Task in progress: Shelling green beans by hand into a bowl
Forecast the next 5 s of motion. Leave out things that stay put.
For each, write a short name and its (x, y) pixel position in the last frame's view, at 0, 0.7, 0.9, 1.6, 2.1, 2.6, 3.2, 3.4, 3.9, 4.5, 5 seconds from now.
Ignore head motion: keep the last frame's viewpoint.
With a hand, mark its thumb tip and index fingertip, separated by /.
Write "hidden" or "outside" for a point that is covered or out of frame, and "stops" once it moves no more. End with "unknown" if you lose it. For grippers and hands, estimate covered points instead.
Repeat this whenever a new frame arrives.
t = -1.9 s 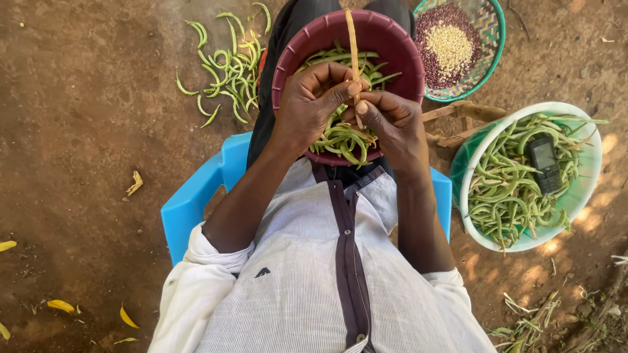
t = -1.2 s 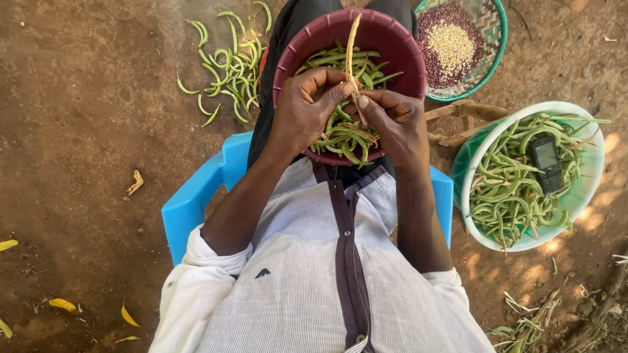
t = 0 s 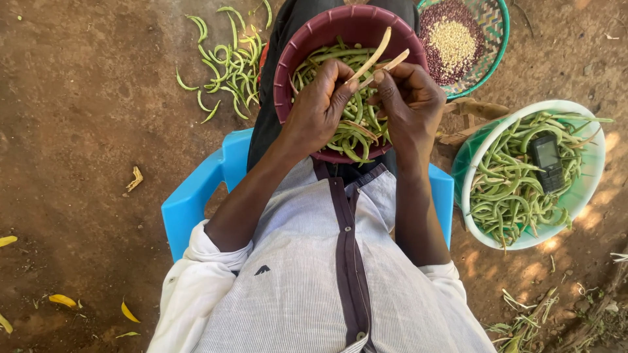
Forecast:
dry tan bean pod: (369, 64) (367, 69) (374, 73) (371, 73) (364, 75) (364, 77) (373, 77) (372, 78) (350, 58) (221, 30) (158, 93)
left hand: (356, 85)/(350, 89) (350, 83)/(357, 88) (357, 92)/(357, 90) (354, 80)/(353, 76) (356, 82)/(348, 82) (360, 86)/(360, 69) (363, 89)/(366, 83) (376, 99)/(364, 88) (351, 65)/(354, 70) (206, 20)/(213, 16) (291, 74)/(277, 56)
right hand: (378, 73)/(381, 75) (402, 84)/(393, 74) (387, 73)/(378, 72) (373, 76)/(380, 87) (368, 81)/(364, 66) (366, 86)/(377, 86) (377, 82)/(383, 68) (380, 74)/(374, 64) (373, 79)/(369, 56) (391, 86)/(393, 84) (359, 114)/(367, 114)

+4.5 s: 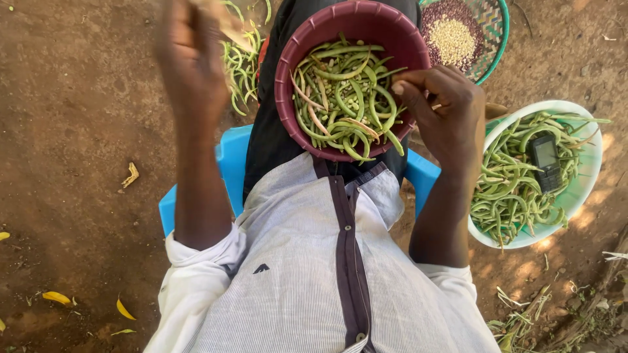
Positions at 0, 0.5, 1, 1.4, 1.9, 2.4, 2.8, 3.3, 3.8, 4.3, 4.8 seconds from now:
dry tan bean pod: (224, 22) (161, 87) stops
curved yellowish bean pod: hidden (354, 110) (381, 42) (363, 36) stops
pale green curved bean pod: hidden hidden hidden hidden hidden (334, 66) (337, 63) (328, 86) (320, 75) (327, 89) (325, 79)
green bean pod: hidden hidden hidden hidden hidden hidden hidden (373, 63) (358, 79) (364, 67) (362, 68)
left hand: (209, 10)/(215, 7) (294, 68)/(279, 50) (291, 63)/(290, 43) (291, 58)/(290, 42) (292, 49)/(289, 29) (291, 60)/(284, 37) (328, 83)/(325, 75) (316, 97)/(308, 94) (350, 83)/(349, 85) (361, 93)/(358, 84) (367, 75)/(361, 70)
right hand: (396, 82)/(398, 80) (362, 110)/(370, 110) (406, 44)/(411, 47) (383, 53)/(398, 33) (334, 121)/(343, 111) (355, 84)/(368, 73) (360, 100)/(371, 82) (386, 64)/(389, 71) (353, 87)/(360, 77) (367, 80)/(367, 76) (366, 87)/(367, 91)

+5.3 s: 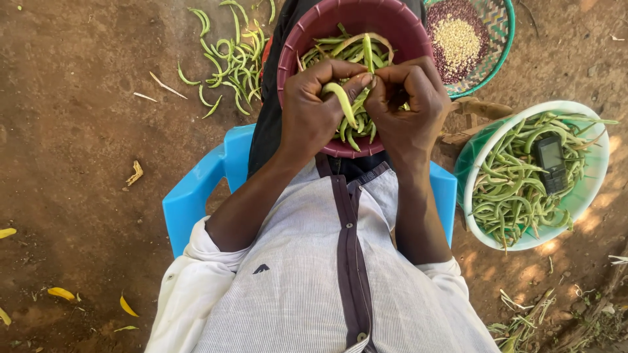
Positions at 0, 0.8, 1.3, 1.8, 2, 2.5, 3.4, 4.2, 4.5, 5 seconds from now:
pale green curved bean pod: (342, 98) (356, 114) (322, 83) (366, 118) (368, 123) (363, 120) (365, 116) (371, 116) (367, 117) (365, 105)
green bean pod: (369, 65) (375, 67) (370, 60) (374, 65) (378, 68) (379, 76) (376, 71) stops
left hand: (369, 79)/(367, 69) (367, 85)/(370, 72) (363, 69)/(364, 66) (366, 90)/(368, 72) (364, 91)/(368, 75) (362, 94)/(369, 81) (372, 90)/(375, 83) (363, 100)/(371, 65) (365, 86)/(373, 71) (366, 87)/(362, 83)
right hand: (381, 76)/(380, 81) (383, 79)/(381, 85) (368, 77)/(371, 81) (385, 82)/(379, 89) (388, 87)/(378, 91) (385, 94)/(382, 93) (388, 82)/(385, 84) (378, 81)/(375, 75) (385, 84)/(378, 82) (385, 77)/(386, 78)

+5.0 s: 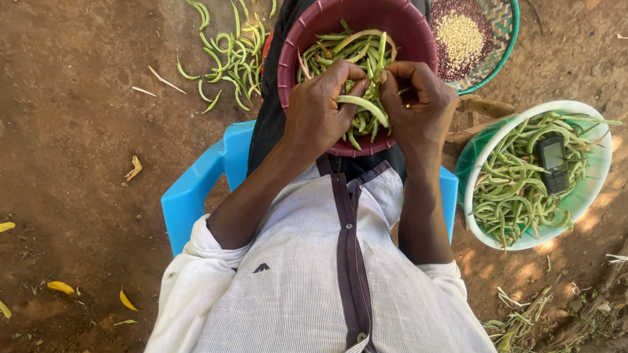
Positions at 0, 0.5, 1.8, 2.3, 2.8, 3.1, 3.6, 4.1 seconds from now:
pale green curved bean pod: (367, 104) (368, 101) (365, 104) (357, 71) (360, 74) (359, 78) (358, 75) (357, 73)
green bean pod: (380, 67) (382, 67) (382, 76) (376, 84) (374, 83) (380, 85) (377, 83) (376, 82)
left hand: (368, 85)/(364, 81) (374, 91)/(375, 75) (357, 99)/(361, 92) (368, 75)/(368, 70) (371, 77)/(370, 73) (370, 82)/(374, 80) (371, 80)/(373, 75) (371, 82)/(370, 75)
right hand: (387, 75)/(389, 76) (384, 76)/(386, 76) (376, 86)/(383, 78) (369, 90)/(367, 84) (371, 86)/(368, 80) (374, 88)/(376, 94) (374, 87)/(373, 87) (374, 87)/(369, 86)

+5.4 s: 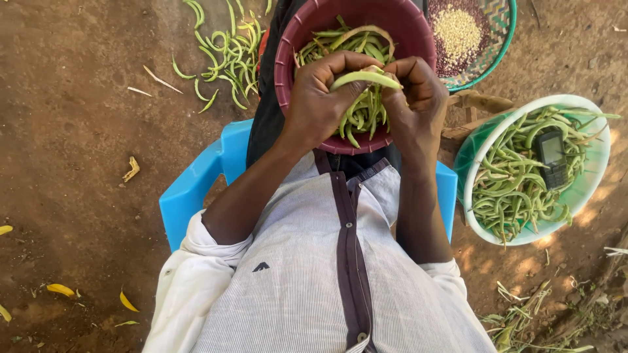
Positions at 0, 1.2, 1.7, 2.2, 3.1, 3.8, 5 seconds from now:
pale green curved bean pod: (366, 76) (362, 58) (351, 69) (348, 47) (351, 50) (355, 68) (357, 67)
green bean pod: (380, 73) (385, 57) (380, 66) (363, 56) (364, 60) (369, 53) (375, 63)
left hand: (375, 78)/(380, 68) (379, 71)/(375, 66) (364, 75)/(370, 66) (365, 66)/(369, 54) (368, 71)/(367, 69) (374, 80)/(379, 66) (371, 80)/(376, 73)
right hand: (388, 84)/(384, 81) (373, 90)/(375, 75) (381, 95)/(385, 76) (369, 90)/(365, 85) (378, 88)/(372, 84) (390, 74)/(385, 85) (386, 73)/(384, 88)

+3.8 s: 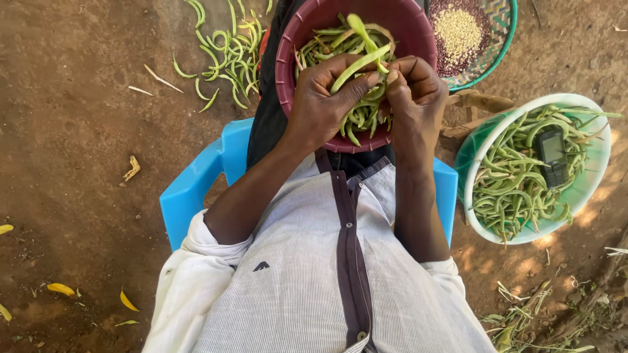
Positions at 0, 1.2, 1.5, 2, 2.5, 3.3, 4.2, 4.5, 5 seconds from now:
pale green curved bean pod: (357, 65) (359, 64) (355, 57) (349, 47) (339, 44) (338, 45) (346, 53) (332, 43) (332, 42)
green bean pod: (372, 50) (378, 60) (378, 57) (371, 52) (367, 58) (361, 61) (373, 59) (366, 57) (360, 54)
left hand: (377, 77)/(382, 64) (374, 77)/(378, 70) (378, 74)/(376, 83) (374, 66)/(375, 69) (368, 71)/(364, 70) (361, 60)/(362, 69) (368, 74)/(371, 64) (362, 61)/(360, 63) (361, 58)/(346, 67)
right hand: (393, 72)/(388, 82) (389, 70)/(386, 85) (378, 77)/(384, 88) (379, 71)/(384, 78) (359, 90)/(360, 78) (368, 85)/(365, 88) (386, 71)/(381, 80) (379, 80)/(375, 83) (362, 79)/(366, 84)

